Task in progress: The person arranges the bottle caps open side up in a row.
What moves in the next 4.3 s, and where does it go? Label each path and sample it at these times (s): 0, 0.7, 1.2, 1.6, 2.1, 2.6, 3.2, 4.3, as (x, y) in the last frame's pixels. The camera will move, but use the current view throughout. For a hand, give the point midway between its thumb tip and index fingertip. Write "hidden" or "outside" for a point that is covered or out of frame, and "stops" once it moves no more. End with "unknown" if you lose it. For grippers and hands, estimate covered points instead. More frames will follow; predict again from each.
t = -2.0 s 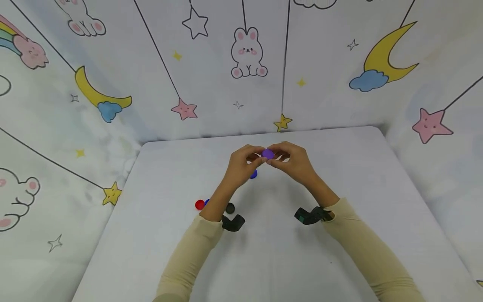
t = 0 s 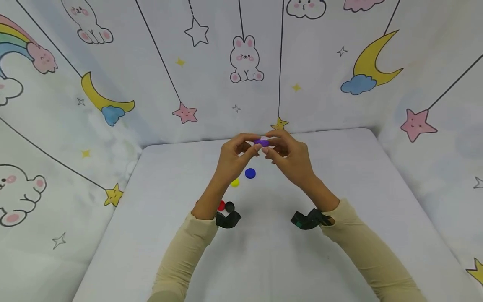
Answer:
purple bottle cap: (262, 143) (261, 153) (260, 172) (250, 197) (242, 201) (239, 203) stops
left hand: (262, 143) (260, 151) (260, 175) (249, 198) (240, 203) (238, 205) (236, 199) (254, 176)
right hand: (265, 143) (262, 156) (262, 175) (251, 199) (243, 202) (241, 205) (245, 194) (256, 177)

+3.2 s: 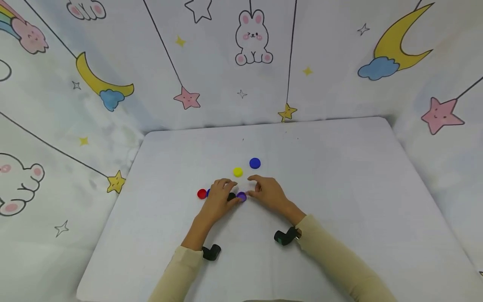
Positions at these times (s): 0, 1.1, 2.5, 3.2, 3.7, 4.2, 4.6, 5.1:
blue bottle cap: (255, 163) (259, 167) (277, 118) (279, 115) (276, 120) (277, 133) (270, 161) (259, 188)
left hand: (240, 191) (259, 168) (276, 120) (276, 114) (273, 117) (276, 136) (269, 164) (259, 190)
right hand: (249, 186) (262, 168) (280, 121) (281, 118) (279, 121) (280, 137) (271, 164) (262, 190)

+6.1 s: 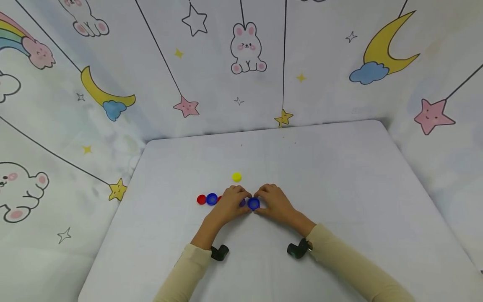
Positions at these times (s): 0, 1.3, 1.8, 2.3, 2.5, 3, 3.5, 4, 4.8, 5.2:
yellow bottle cap: (237, 177) (237, 174) (243, 168) (262, 160) (266, 150) (272, 139) (271, 136) (272, 139) (271, 197) (265, 210)
left hand: (253, 204) (240, 174) (248, 169) (263, 156) (266, 148) (273, 139) (270, 133) (272, 135) (272, 196) (265, 210)
right hand: (256, 205) (243, 178) (250, 169) (264, 160) (268, 151) (275, 139) (273, 136) (276, 139) (273, 197) (268, 211)

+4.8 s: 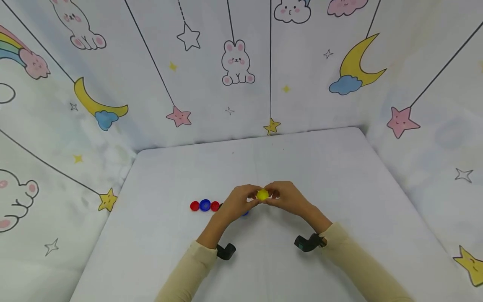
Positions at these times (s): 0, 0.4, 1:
yellow bottle cap: (263, 195) (257, 209) hidden
left hand: (264, 197) (257, 211) unknown
right hand: (265, 198) (260, 212) unknown

